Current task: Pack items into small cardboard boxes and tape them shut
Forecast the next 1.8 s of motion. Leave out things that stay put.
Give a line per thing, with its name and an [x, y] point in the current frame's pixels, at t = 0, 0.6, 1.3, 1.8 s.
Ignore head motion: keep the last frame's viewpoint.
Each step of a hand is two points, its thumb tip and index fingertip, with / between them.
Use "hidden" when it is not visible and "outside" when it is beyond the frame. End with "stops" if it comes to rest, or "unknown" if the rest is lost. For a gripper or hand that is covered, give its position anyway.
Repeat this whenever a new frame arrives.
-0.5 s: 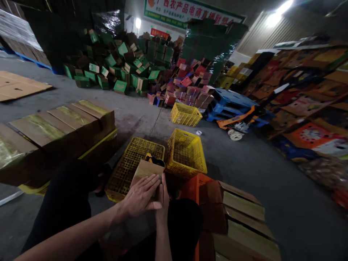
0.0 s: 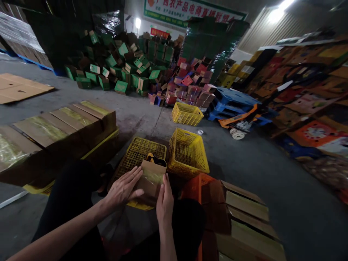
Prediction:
left hand: [142, 190]/[144, 170] [137, 183]/[142, 168] [140, 185]/[141, 167] [154, 199]/[156, 176]
right hand: [162, 185]/[164, 173] [142, 178]/[146, 166] [148, 192]/[148, 180] unknown

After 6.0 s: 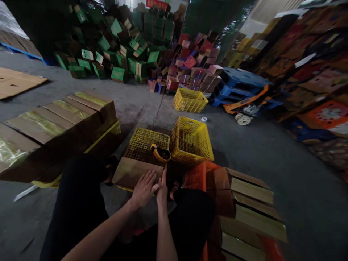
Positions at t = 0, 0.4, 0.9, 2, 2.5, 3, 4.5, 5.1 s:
left hand: [156, 186]/[157, 175] [136, 176]/[136, 165] [124, 170]/[127, 162] [135, 178]/[134, 166] [141, 183]/[143, 171] [130, 182]/[129, 168] [127, 180]/[127, 169] [138, 184]/[140, 174]
right hand: [161, 177]/[164, 169] [161, 177]/[165, 170] [131, 177]/[132, 166] [154, 181]/[158, 172] [140, 186]/[141, 174] [147, 189]/[152, 178] [151, 189]/[157, 180] [146, 185]/[148, 175]

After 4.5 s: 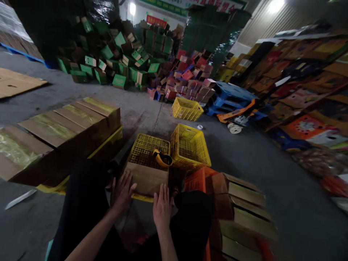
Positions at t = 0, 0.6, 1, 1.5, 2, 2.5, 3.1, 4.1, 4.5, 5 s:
left hand: [134, 185]/[133, 174] [144, 189]/[146, 179] [147, 185]/[150, 177] [144, 181]/[144, 171] [135, 178]/[133, 166] [126, 172]/[127, 166] [128, 174]/[128, 166] [148, 188]/[149, 177] [150, 189]/[149, 175] [135, 183]/[130, 170]
right hand: [156, 194]/[162, 184] [152, 189]/[153, 179] [150, 188]/[151, 179] [149, 188]/[151, 179] [148, 188]/[152, 179] [136, 182]/[138, 172] [133, 181]/[134, 171] [159, 186]/[163, 176] stops

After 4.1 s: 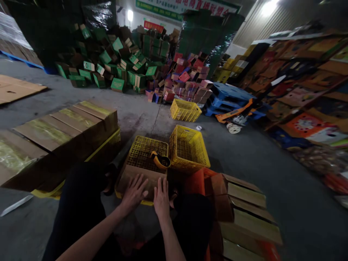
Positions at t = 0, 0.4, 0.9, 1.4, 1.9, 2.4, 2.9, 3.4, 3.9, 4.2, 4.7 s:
left hand: [145, 190]/[146, 179] [147, 191]/[146, 177] [131, 186]/[126, 172] [127, 182]/[127, 173] [128, 183]/[127, 173] [137, 187]/[134, 175] [146, 189]/[149, 180] [143, 188]/[147, 179] [128, 182]/[124, 171] [128, 182]/[122, 171] [126, 179]/[123, 171]
right hand: [156, 188]/[160, 178] [155, 187]/[160, 178] [156, 187]/[161, 178] [135, 193]/[138, 181] [137, 189]/[139, 178] [150, 194]/[156, 183] [151, 190]/[152, 182] [155, 190]/[157, 182] [163, 190]/[164, 182] [161, 199]/[163, 191] [163, 197]/[164, 192]

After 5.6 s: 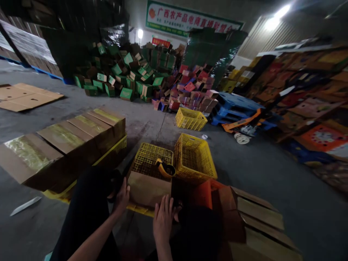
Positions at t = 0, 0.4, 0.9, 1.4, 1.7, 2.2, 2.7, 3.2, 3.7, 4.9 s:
small taped cardboard box: [149, 191] [149, 188] [149, 187] [148, 190] [149, 189] [142, 182] [156, 188] [160, 189] stops
left hand: [128, 183]/[128, 176] [135, 191]/[140, 181] [132, 186]/[132, 177] [126, 183]/[128, 180] [127, 181]/[129, 177] [142, 185]/[142, 168] [171, 207]/[170, 188] [177, 216]/[175, 193] [172, 204]/[175, 190] [152, 185]/[159, 177]
right hand: [157, 202]/[163, 193] [140, 195]/[141, 184] [160, 196]/[163, 188] [164, 196]/[168, 188] [165, 195]/[168, 189] [159, 193]/[159, 188] [169, 199]/[166, 190] [177, 198]/[173, 189] [175, 194]/[175, 183] [174, 191]/[174, 181]

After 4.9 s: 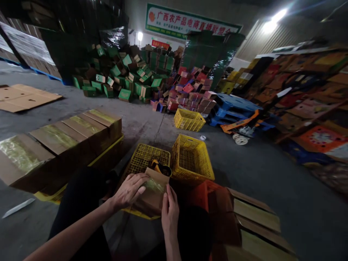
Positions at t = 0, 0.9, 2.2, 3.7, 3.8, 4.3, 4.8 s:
left hand: [144, 187]/[151, 179] [146, 199]/[151, 183] [143, 201]/[148, 185] [138, 198]/[144, 187] [139, 198]/[144, 188] [136, 201]/[141, 191] [134, 196]/[139, 187]
right hand: [166, 194]/[167, 183] [159, 201]/[161, 188] [154, 197]/[154, 194] [146, 183]/[142, 177] [147, 182]/[143, 176] [144, 184]/[144, 173] [142, 181]/[142, 173]

